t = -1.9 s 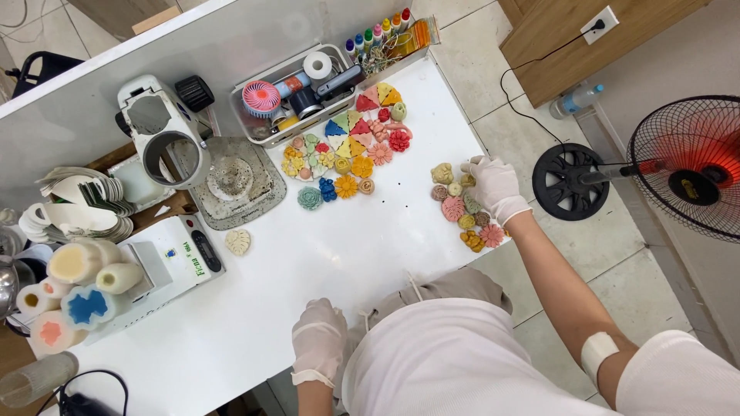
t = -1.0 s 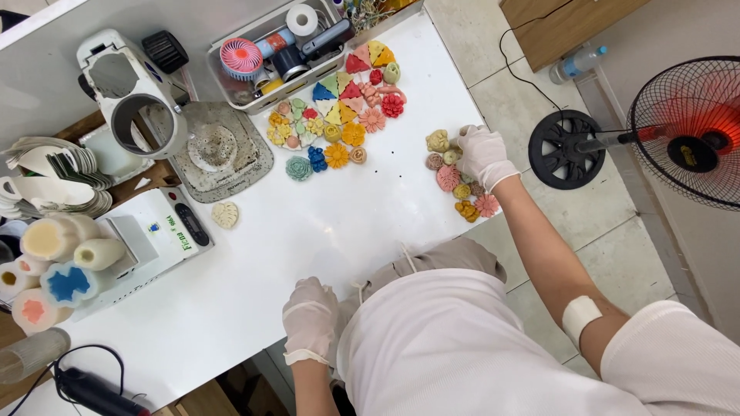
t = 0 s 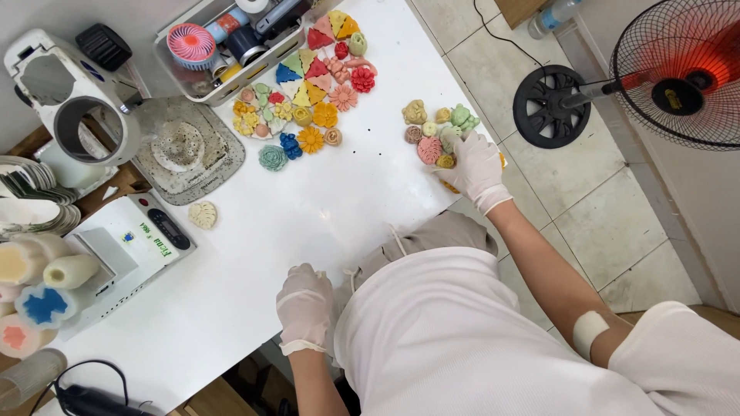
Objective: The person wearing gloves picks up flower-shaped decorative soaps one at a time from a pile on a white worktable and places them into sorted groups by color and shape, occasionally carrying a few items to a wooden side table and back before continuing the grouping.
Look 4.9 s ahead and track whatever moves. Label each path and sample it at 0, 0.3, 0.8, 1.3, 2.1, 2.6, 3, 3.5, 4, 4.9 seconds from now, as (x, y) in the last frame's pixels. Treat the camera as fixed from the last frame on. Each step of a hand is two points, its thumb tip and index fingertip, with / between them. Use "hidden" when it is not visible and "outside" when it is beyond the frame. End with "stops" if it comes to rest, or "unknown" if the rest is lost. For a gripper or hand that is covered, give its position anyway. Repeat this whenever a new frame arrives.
round pink flower soap: (429, 150) (428, 146) (372, 139) (351, 127) stops
tan molded soap: (414, 112) (414, 112) (414, 112) (414, 112) (414, 112) (410, 111) (377, 113) (367, 110) stops
small yellow-tan soap: (443, 116) (443, 116) (443, 116) (443, 116) (443, 116) hidden hidden hidden (443, 115) (382, 91)
right hand: (432, 171)/(448, 134) (421, 164)/(445, 136) (378, 150)/(371, 121) (356, 135)/(348, 108) (442, 96)/(441, 77) (405, 124)/(413, 103) (368, 113)/(386, 107) (371, 100)/(383, 100) (445, 123)/(438, 108) (404, 84)/(399, 71)

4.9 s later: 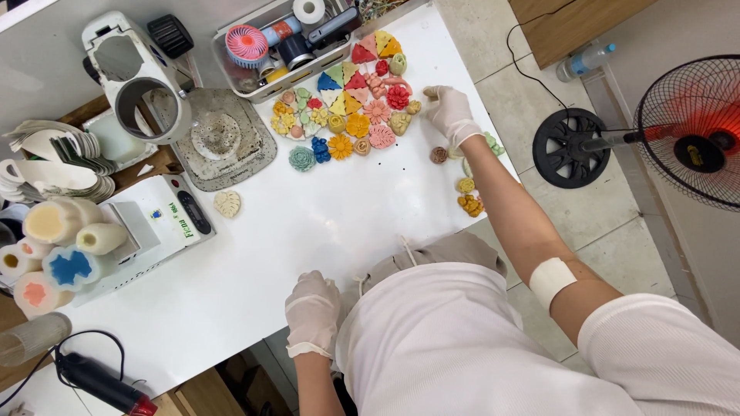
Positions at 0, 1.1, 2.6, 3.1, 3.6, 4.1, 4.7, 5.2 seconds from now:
green bear soap: (494, 144) (455, 144) (316, 189) (316, 189) (316, 189) (316, 189) (315, 187) (335, 200)
brown rose ball soap: (438, 155) (438, 155) (438, 155) (431, 160) (333, 179) (335, 177) (379, 187) (388, 178)
left hand: (330, 282)/(319, 288) (323, 281)/(316, 286) (302, 289)/(293, 292) (323, 279)/(314, 283) (317, 282)/(309, 287) (317, 282)/(310, 286) (341, 187)/(299, 195) (345, 201)/(327, 203)
right hand: (432, 104)/(428, 92) (455, 126)/(457, 135) (378, 177)/(381, 163) (427, 170)/(433, 152) (339, 185)/(328, 164) (340, 183)/(333, 162) (379, 200)/(383, 176) (371, 208)/(372, 190)

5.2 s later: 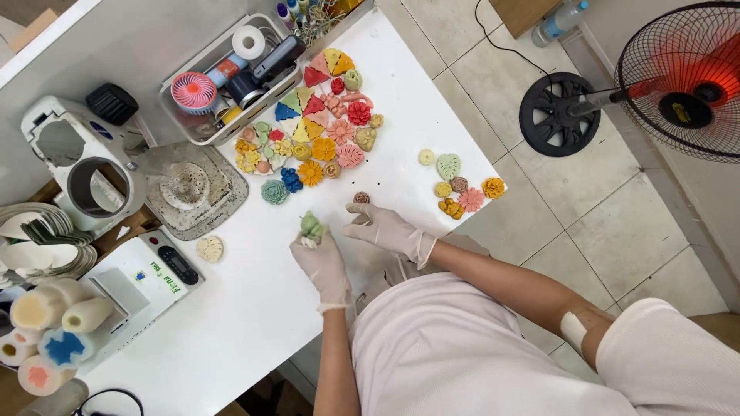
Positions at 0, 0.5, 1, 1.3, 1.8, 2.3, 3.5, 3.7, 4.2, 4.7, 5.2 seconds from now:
green bear soap: (311, 228) (387, 105) (359, 44) (358, 48) (357, 40) stops
pale green heart soap: (447, 165) (447, 165) (447, 165) (447, 165) (447, 165) (435, 91) (373, 20) stops
small pale yellow round soap: (427, 157) (427, 157) (427, 157) (427, 157) (427, 157) (427, 157) (427, 157) (423, 158) (378, 72) (366, 66) (366, 66)
left hand: (322, 227)/(305, 230) (389, 196)/(354, 176) (357, 233)/(330, 219) (359, 231)/(334, 215) (355, 227)/(339, 221) (353, 229)/(338, 229) (348, 227)/(334, 223) (352, 227)/(339, 225) stops
right hand: (347, 232)/(348, 211) (388, 119)/(390, 105) (363, 53)/(364, 42) (369, 51)/(370, 43) (446, 144)/(466, 127) (431, 106)/(437, 78) (422, 163)/(428, 129) (419, 169)/(424, 149) (375, 87)/(379, 65) (415, 79)/(413, 64) (494, 220)/(482, 177)

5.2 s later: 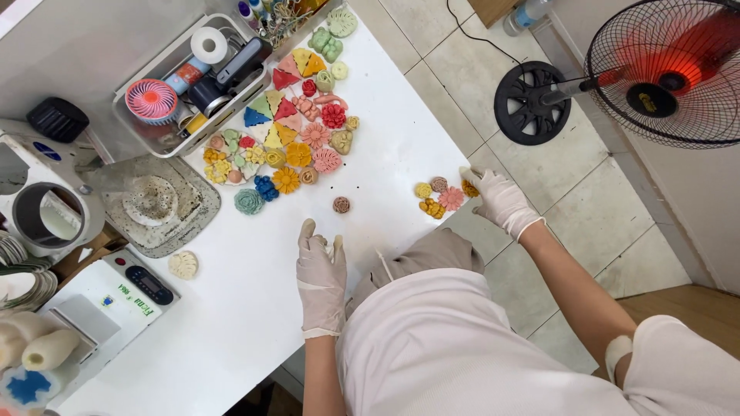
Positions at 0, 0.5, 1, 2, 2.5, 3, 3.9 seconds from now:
orange flower soap: (471, 186) (427, 103) (352, 61) stops
small yellow rose soap: (423, 190) (423, 190) (423, 190) (415, 186) (370, 29) (367, 33) (357, 38)
left hand: (337, 243)/(321, 241) (336, 252)/(322, 257) (335, 251)/(321, 255) (347, 250)/(333, 255) (337, 255)/(325, 260) (334, 250)/(322, 254) (333, 255)/(320, 261)
right hand: (477, 216)/(462, 173) (423, 119)/(427, 86) (352, 77)/(349, 42) (411, 199)/(413, 176) (368, 43)/(367, 23) (373, 49)/(368, 23) (384, 54)/(381, 26)

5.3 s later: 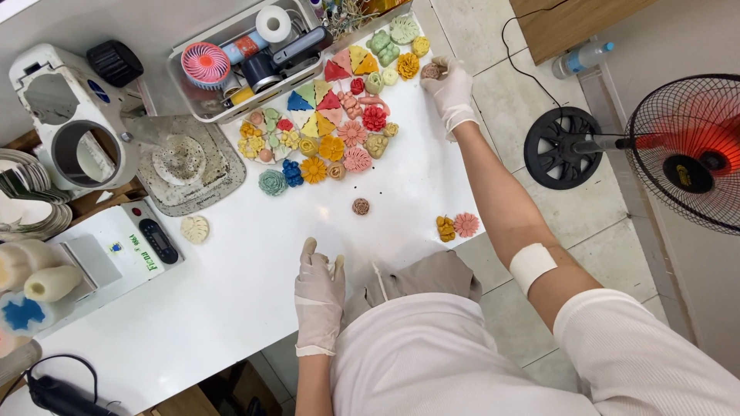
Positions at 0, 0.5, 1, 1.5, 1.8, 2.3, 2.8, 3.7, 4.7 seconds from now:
pink daisy soap: (465, 224) (465, 224) (469, 211) (409, 94) (399, 96) stops
orange bear soap: (445, 228) (445, 228) (445, 228) (445, 228) (445, 228) (445, 228) (446, 168) (421, 91) (437, 88)
left hand: (338, 261)/(323, 264) (342, 255)/(329, 258) (347, 253)/(333, 254) (339, 256)/(325, 257) (336, 253)/(323, 255) (339, 250)/(326, 251) (343, 249)/(328, 250) (343, 245)/(330, 247) (341, 255)/(327, 256)
right hand: (425, 79)/(436, 60) (460, 125)/(462, 101) (465, 222)/(465, 198) (397, 105)/(419, 78) (395, 111)/(415, 80) (439, 217)/(462, 194) (438, 176)/(450, 162) (417, 96)/(435, 80) (436, 102)/(452, 81)

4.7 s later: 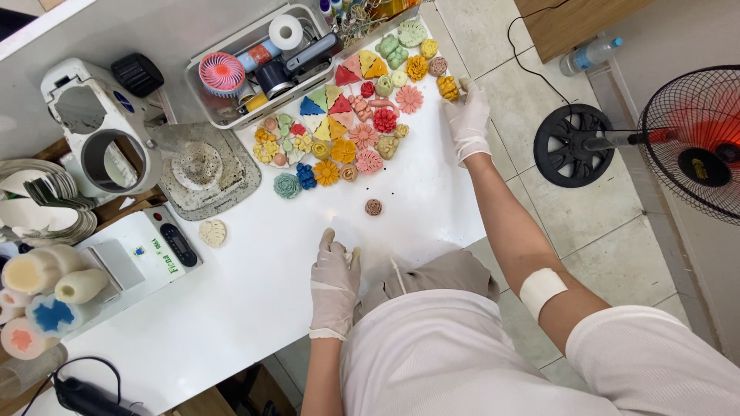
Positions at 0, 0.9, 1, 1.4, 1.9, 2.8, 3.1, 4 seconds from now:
brown rose ball soap: (373, 207) (394, 172) (425, 117) (428, 87) (427, 82) hidden hidden hidden
left hand: (355, 253)/(341, 255) (360, 253)/(345, 253) (357, 253)/(343, 255) (356, 250)/(343, 253) (354, 253)/(341, 252) outside outside outside
right hand: (447, 102)/(462, 81) (390, 181)/(385, 167) (422, 129)/(420, 107) (433, 99)/(421, 64) (444, 103)/(472, 64) (291, 286)/(275, 278) outside outside

